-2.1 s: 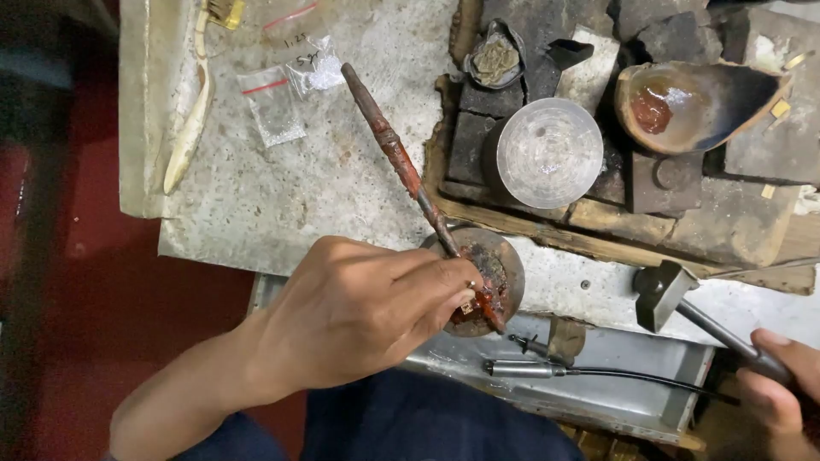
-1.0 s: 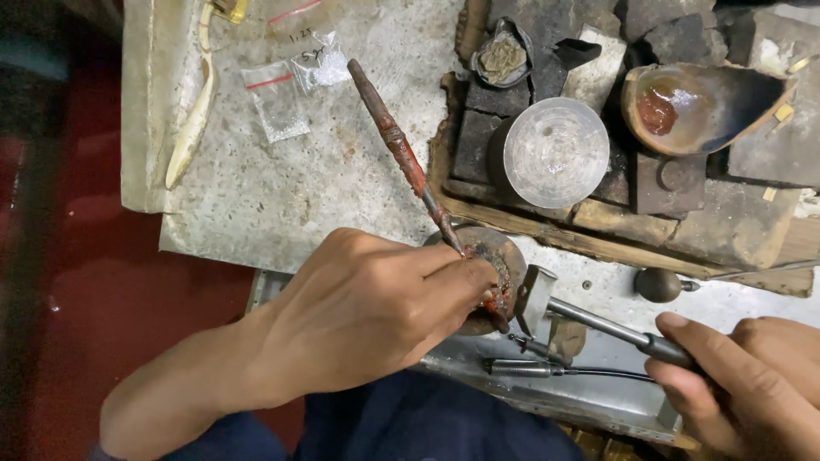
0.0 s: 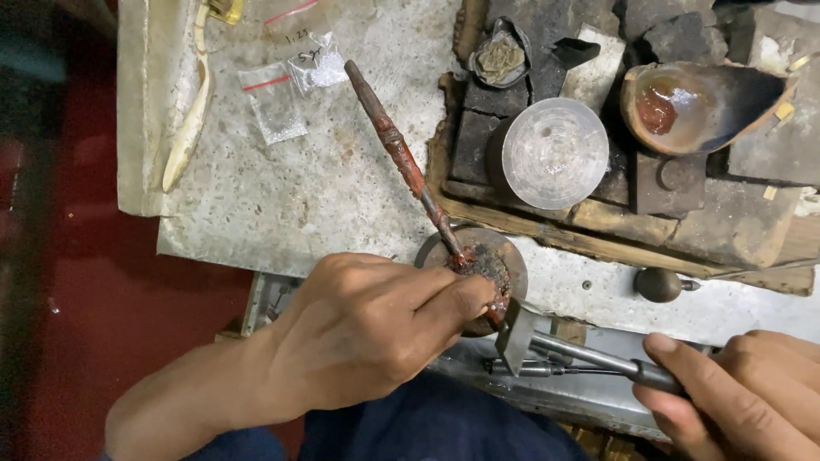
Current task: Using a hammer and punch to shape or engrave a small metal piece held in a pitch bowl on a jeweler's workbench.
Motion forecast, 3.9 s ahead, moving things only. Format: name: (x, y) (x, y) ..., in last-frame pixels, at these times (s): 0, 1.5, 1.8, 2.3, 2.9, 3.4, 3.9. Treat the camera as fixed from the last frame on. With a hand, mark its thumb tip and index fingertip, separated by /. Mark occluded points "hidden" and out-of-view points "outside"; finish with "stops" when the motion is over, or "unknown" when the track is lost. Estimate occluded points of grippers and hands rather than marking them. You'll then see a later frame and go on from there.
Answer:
small steel hammer with black grip: (579, 353) (641, 343) (641, 341) (632, 314) (594, 309) (606, 310) (601, 323)
left hand: (466, 287)/(478, 295) (473, 281)/(458, 290) (462, 259)/(432, 313) (468, 279)/(455, 309) (503, 283)/(490, 337) (485, 286)/(488, 320) (463, 286)/(473, 291)
right hand: (647, 393)/(654, 333) (703, 392)/(707, 333) (704, 390)/(706, 333) (657, 338)/(652, 323) (606, 348)/(612, 328) (631, 336)/(647, 316) (644, 359)/(664, 323)

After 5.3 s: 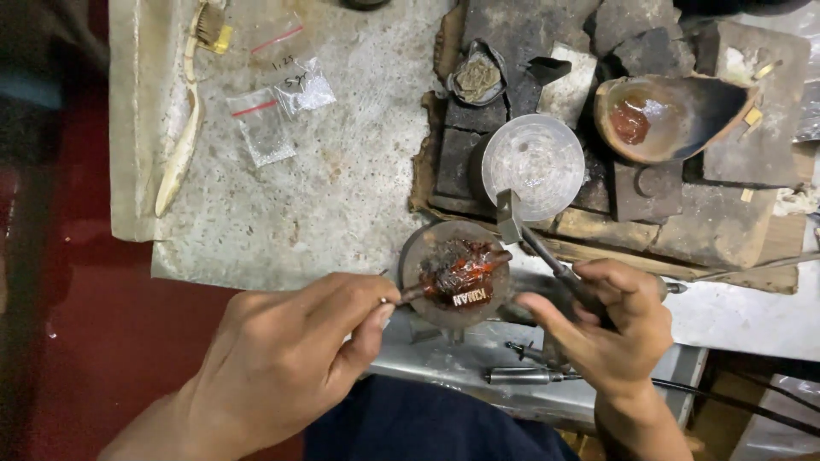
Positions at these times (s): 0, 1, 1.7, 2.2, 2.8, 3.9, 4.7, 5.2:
small steel hammer with black grip: (545, 255) (652, 264) (649, 266) (632, 265) (565, 211) (549, 268) (540, 197) (553, 240)
thin steel punch: (384, 301) (454, 262) (452, 258) (450, 259) (452, 260) (451, 271) (453, 265) (462, 269)
left hand: (376, 307)/(389, 300) (451, 262)/(451, 283) (451, 258)/(427, 294) (453, 258)/(434, 294) (456, 261)/(439, 300) (451, 286)/(416, 308) (461, 259)/(446, 301) (458, 276)/(418, 307)
right hand: (527, 306)/(588, 272) (629, 300)/(680, 291) (626, 300)/(676, 291) (653, 305)/(668, 285) (650, 248)/(629, 216) (647, 310)/(624, 252) (619, 220)/(610, 193) (635, 269)/(614, 230)

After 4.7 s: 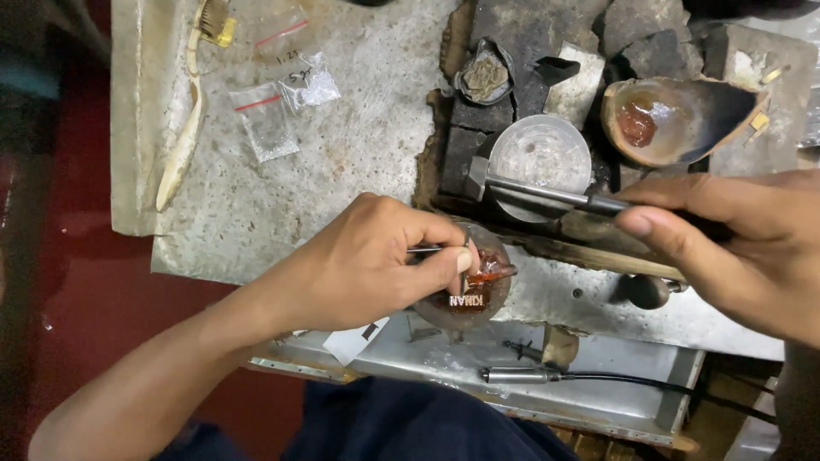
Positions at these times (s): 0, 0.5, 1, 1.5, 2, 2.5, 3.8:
small steel hammer with black grip: (551, 196) (563, 239) (579, 326) (567, 336) (575, 356) (780, 340) (567, 270)
thin steel punch: (464, 262) (473, 266) hidden hidden hidden (414, 344) (331, 362)
left hand: (472, 257)/(456, 299) (470, 273)/(428, 304) (456, 304)/(468, 301) (459, 308)/(472, 303) (455, 303)/(467, 309) (416, 349)/(439, 321) (330, 366)/(346, 350)
right hand: (632, 220)/(623, 192) (647, 270)/(625, 230) (673, 377)/(669, 297) (647, 394)/(653, 326) (659, 410)/(663, 333) (761, 330)/(754, 342) (591, 317)/(567, 298)

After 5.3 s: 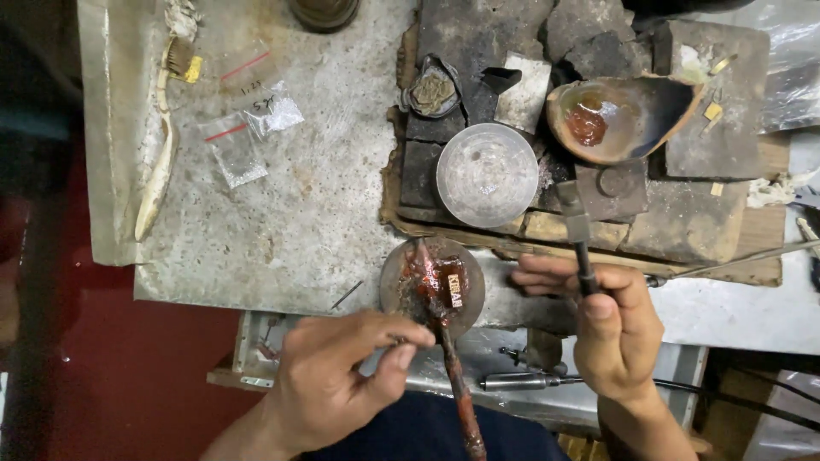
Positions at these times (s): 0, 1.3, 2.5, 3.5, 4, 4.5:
small steel hammer with black grip: (582, 256) (642, 292) (508, 365) (536, 346) (606, 363) (573, 381)
thin steel punch: (400, 341) (415, 297) (425, 316) (413, 305) (408, 300) (423, 307)
left hand: (412, 352)/(424, 343) (412, 310)/(425, 281) (429, 339)/(426, 306) (442, 319)/(438, 297) (411, 306)/(422, 287) (430, 311)/(440, 294)
right hand: (599, 302)/(582, 288) (648, 334)/(640, 310) (589, 434)/(618, 377) (610, 400)/(639, 347) (575, 425)/(589, 401) (569, 408)/(559, 373)

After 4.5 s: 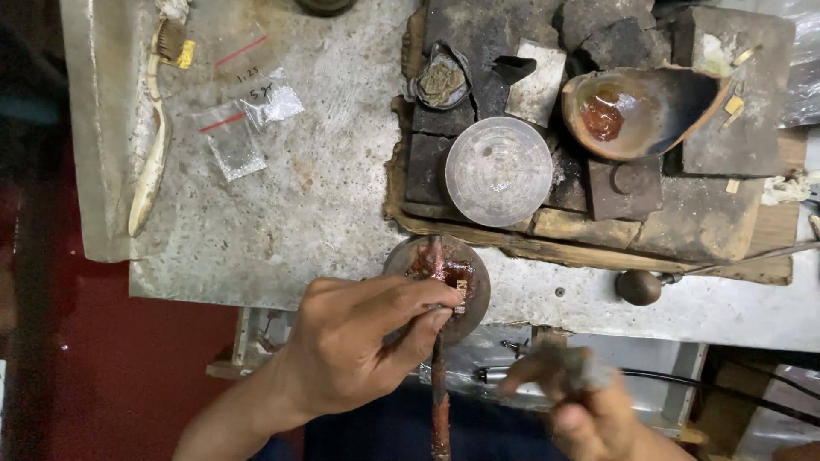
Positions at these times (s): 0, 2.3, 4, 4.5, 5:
small steel hammer with black grip: (583, 378) (661, 407) (680, 370) (666, 372) (651, 374)
thin steel punch: (436, 307) (460, 318) (447, 314) stops
left hand: (443, 311)/(453, 293) (445, 311)/(466, 308) (431, 309)/(452, 299) stops
right hand: (578, 406)/(569, 370) outside/(727, 383) (746, 370)/(741, 401) unknown

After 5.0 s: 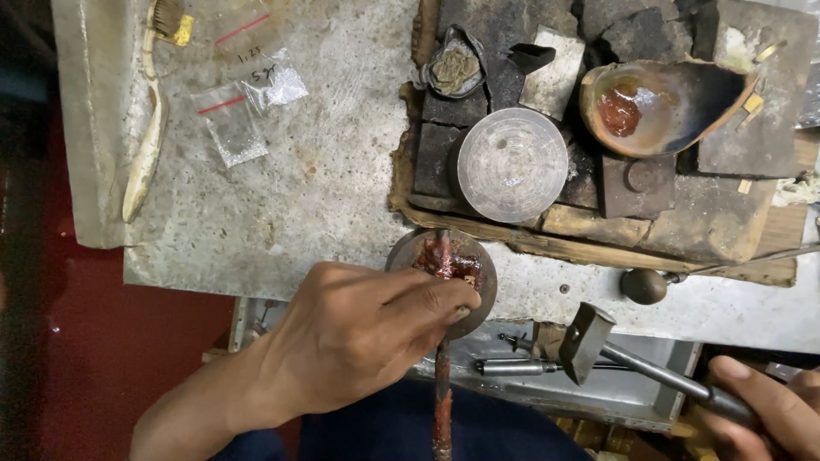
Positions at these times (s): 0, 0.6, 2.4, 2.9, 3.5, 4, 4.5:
small steel hammer with black grip: (653, 371) (577, 386) hidden (616, 373) (585, 387) (567, 362) (653, 374)
right hand: (715, 414)/(723, 357) (649, 424)/(666, 360) unknown

